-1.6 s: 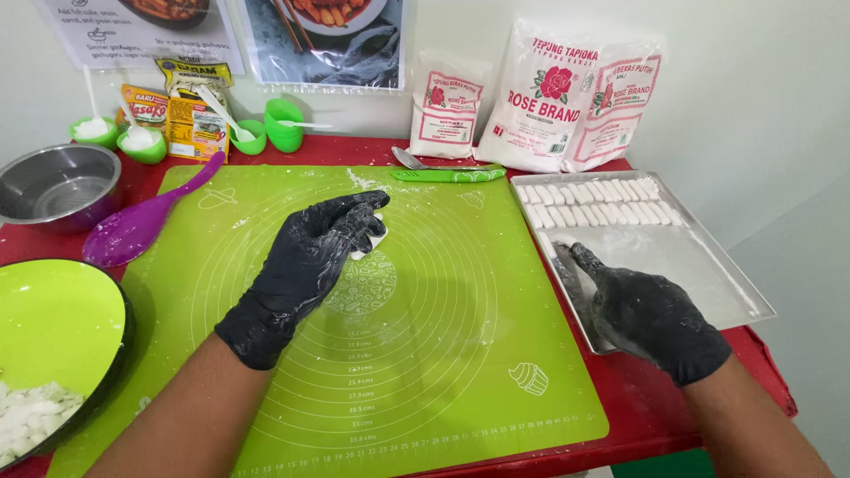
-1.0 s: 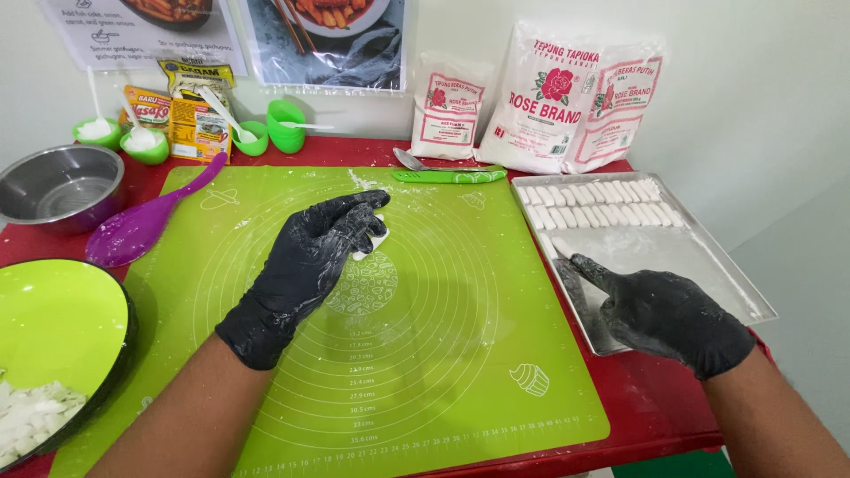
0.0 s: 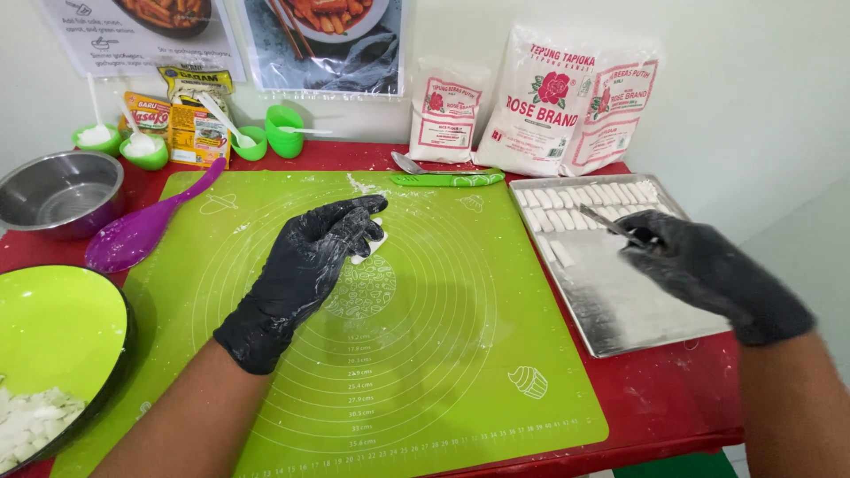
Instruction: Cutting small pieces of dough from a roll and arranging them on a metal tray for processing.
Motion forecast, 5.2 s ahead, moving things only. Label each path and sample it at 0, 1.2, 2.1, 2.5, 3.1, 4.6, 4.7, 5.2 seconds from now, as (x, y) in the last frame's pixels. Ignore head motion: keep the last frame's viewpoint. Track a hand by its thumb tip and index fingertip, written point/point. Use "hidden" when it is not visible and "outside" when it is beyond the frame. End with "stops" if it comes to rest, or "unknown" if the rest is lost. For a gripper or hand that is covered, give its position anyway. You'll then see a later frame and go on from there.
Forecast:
metal scraper with wooden handle: (616, 228) (574, 236) (528, 227) (356, 157) (302, 170) (299, 179) stops
left hand: (364, 217)/(382, 201) (368, 213)/(378, 202) (314, 198)/(327, 182) (277, 224)/(280, 205) (273, 236)/(275, 230) (290, 246)/(283, 216) stops
right hand: (626, 255)/(615, 230) (567, 265)/(577, 257) (547, 238)/(525, 202) (387, 166)/(371, 128) (289, 141)/(289, 138) (280, 151)/(289, 151) (285, 155)/(294, 152) (275, 152)/(284, 151)

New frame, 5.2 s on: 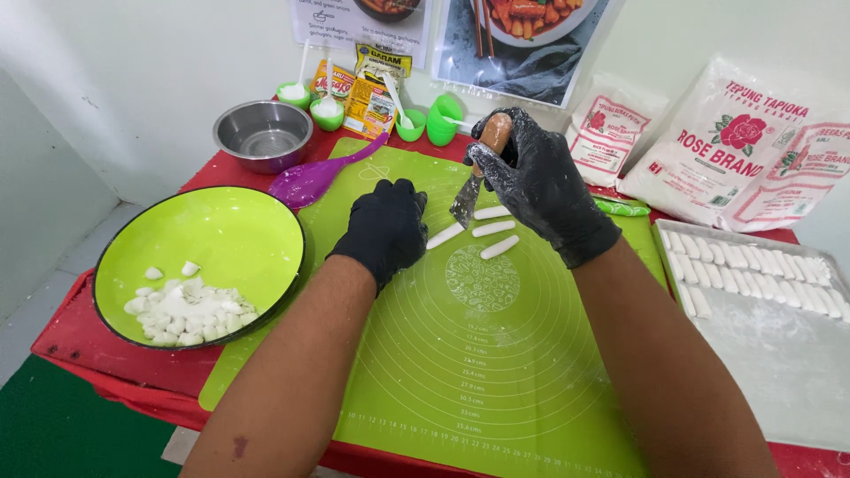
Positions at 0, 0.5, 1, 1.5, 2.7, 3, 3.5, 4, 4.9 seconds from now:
metal scraper with wooden handle: (479, 169) (475, 173) (481, 160) (451, 183) (449, 184) (443, 189) (462, 171) (486, 166) (465, 163)
left hand: (430, 224)/(422, 198) (424, 227)/(421, 201) (421, 225)/(422, 201) (430, 206)/(415, 198) (434, 207)/(416, 197) (429, 206)/(412, 198) (420, 200)/(408, 201) stops
right hand: (472, 137)/(478, 138) (462, 149)/(474, 153) (481, 134)/(482, 135) (445, 154)/(458, 157) (439, 161)/(455, 159) (430, 167)/(450, 169) (464, 147)/(458, 140) (477, 138)/(492, 143) (468, 143)/(466, 133)

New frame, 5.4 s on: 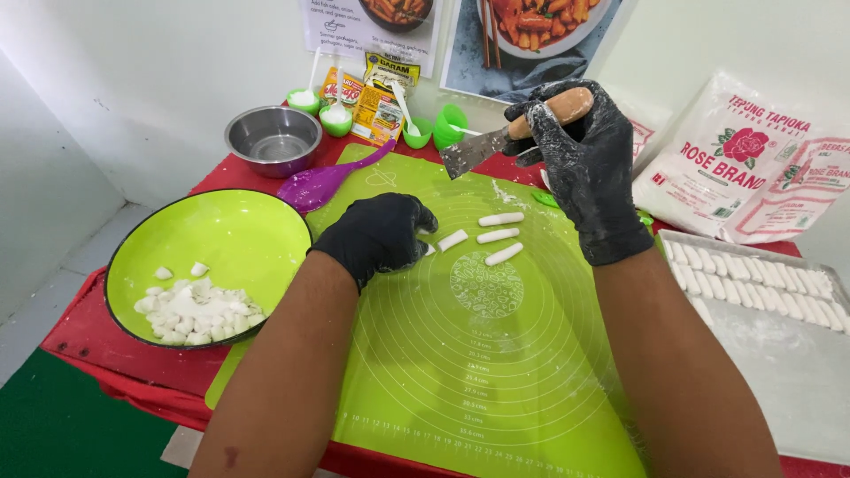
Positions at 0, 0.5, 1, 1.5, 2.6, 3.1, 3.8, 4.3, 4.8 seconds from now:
metal scraper with wooden handle: (511, 133) (512, 132) (517, 126) (531, 118) (507, 178) (505, 187) (506, 185) (504, 193) (503, 196)
left hand: (425, 255)/(433, 228) (436, 256)/(433, 234) (421, 227)/(431, 212) (234, 218)/(251, 195) (435, 299)/(422, 257) (435, 292)/(429, 252) stops
right hand: (530, 106)/(528, 120) (532, 106)/(533, 112) (539, 101)/(543, 94) (554, 88)/(554, 97) (516, 140)/(524, 140) (514, 149)/(518, 159) (517, 147)/(521, 157) (519, 155)/(520, 168) (519, 159)/(519, 174)

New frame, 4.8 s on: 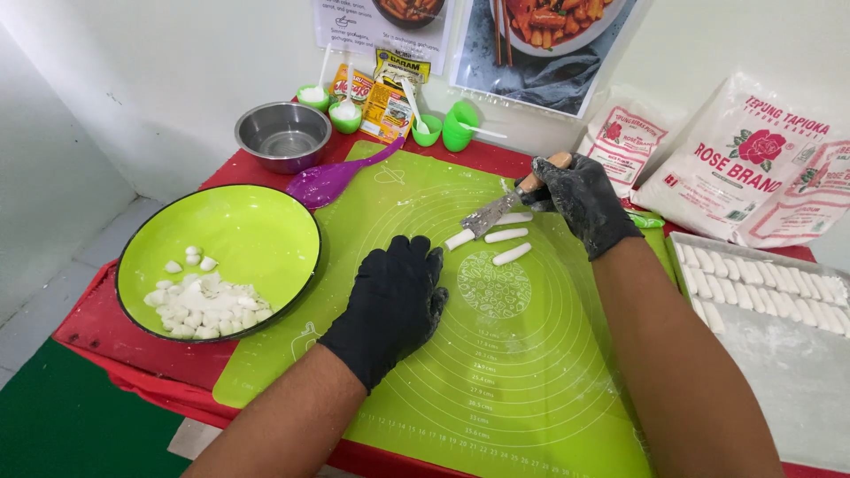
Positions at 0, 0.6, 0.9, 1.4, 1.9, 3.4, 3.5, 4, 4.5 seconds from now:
metal scraper with wooden handle: (514, 195) (513, 201) (512, 201) (515, 194) (513, 203) (505, 206) (503, 206) (500, 211) (509, 203)
white dough roll: (460, 239) (460, 239) (460, 239) (460, 239) (460, 239) (456, 241) (455, 241) (455, 240) (464, 221)
right hand: (530, 158)/(530, 173) (530, 169)/(533, 176) (531, 169)/(534, 172) (533, 159)/(538, 159) (529, 169)/(530, 175) (521, 171)/(522, 179) (517, 173)/(520, 177) (515, 175)/(516, 178) (535, 173)/(530, 183)

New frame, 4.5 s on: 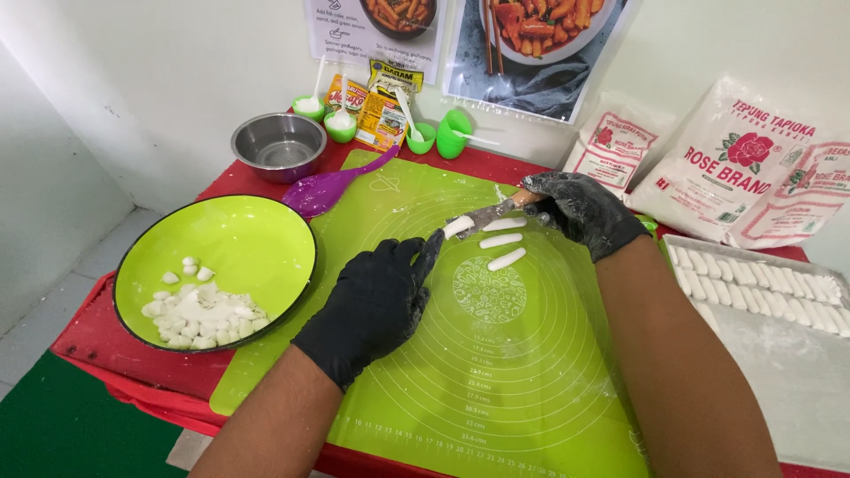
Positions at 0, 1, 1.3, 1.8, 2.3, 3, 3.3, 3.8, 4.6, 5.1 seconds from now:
metal scraper with wooden handle: (502, 208) (505, 273) (520, 301) (789, 330) (769, 358) (750, 350) (742, 346) (739, 345) (737, 347) (740, 353)
white dough roll: (458, 227) (447, 238) (479, 254) (762, 275) (749, 323) (744, 320) (742, 318) (738, 315) stops
left hand: (435, 292)/(435, 242) (484, 262)/(505, 266) (504, 283)/(499, 323) (501, 305)/(517, 273) (493, 298)/(513, 272) (490, 302)/(503, 281) stops
right hand: (527, 178)/(522, 189) (534, 292)/(530, 286) (525, 316)/(521, 282) (791, 361)/(783, 305) (772, 385)/(759, 335) (764, 380)/(745, 330) (752, 373)/(741, 327) (755, 376)/(743, 324) (755, 390)/(742, 331) (761, 393)/(743, 339)

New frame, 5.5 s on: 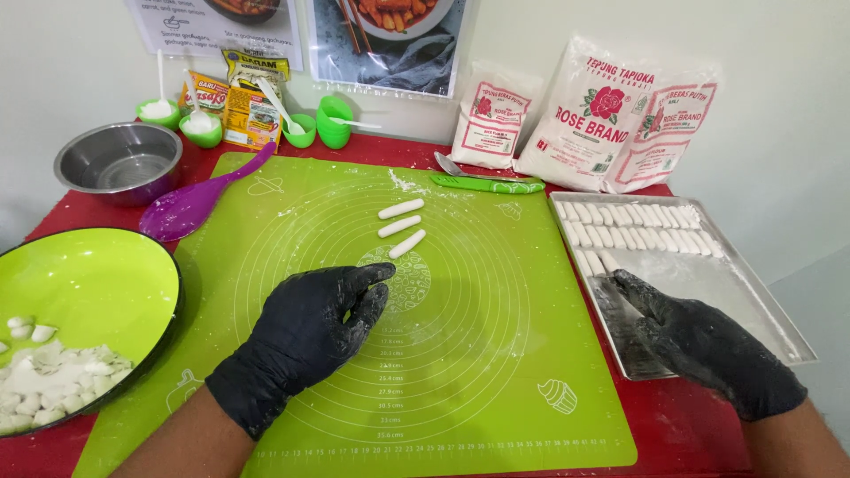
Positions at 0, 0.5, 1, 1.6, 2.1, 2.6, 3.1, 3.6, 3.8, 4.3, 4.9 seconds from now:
metal scraper with wooden handle: (618, 292) (616, 297) (656, 288) (643, 256) (638, 256) (633, 254) (635, 253) (648, 245) (624, 251) (457, 143) (441, 131)
left hand: (377, 295)/(389, 273) (377, 295)/(390, 275) (377, 298)/(390, 276) (380, 301)/(391, 277) (381, 299)/(392, 276) (379, 300)/(393, 277) (381, 297)/(392, 279) (379, 297)/(392, 276) (373, 294)/(386, 274) (365, 316)/(348, 257) (357, 211)/(362, 184)
right hand: (641, 320)/(623, 296) (634, 299)/(613, 288) (667, 327)/(650, 263) (634, 291)/(642, 265) (624, 284)/(616, 244) (628, 280)/(644, 282) (628, 283)/(624, 263) (638, 277)/(643, 262) (649, 281)/(627, 232) (476, 149)/(473, 134) (433, 98)/(454, 98)

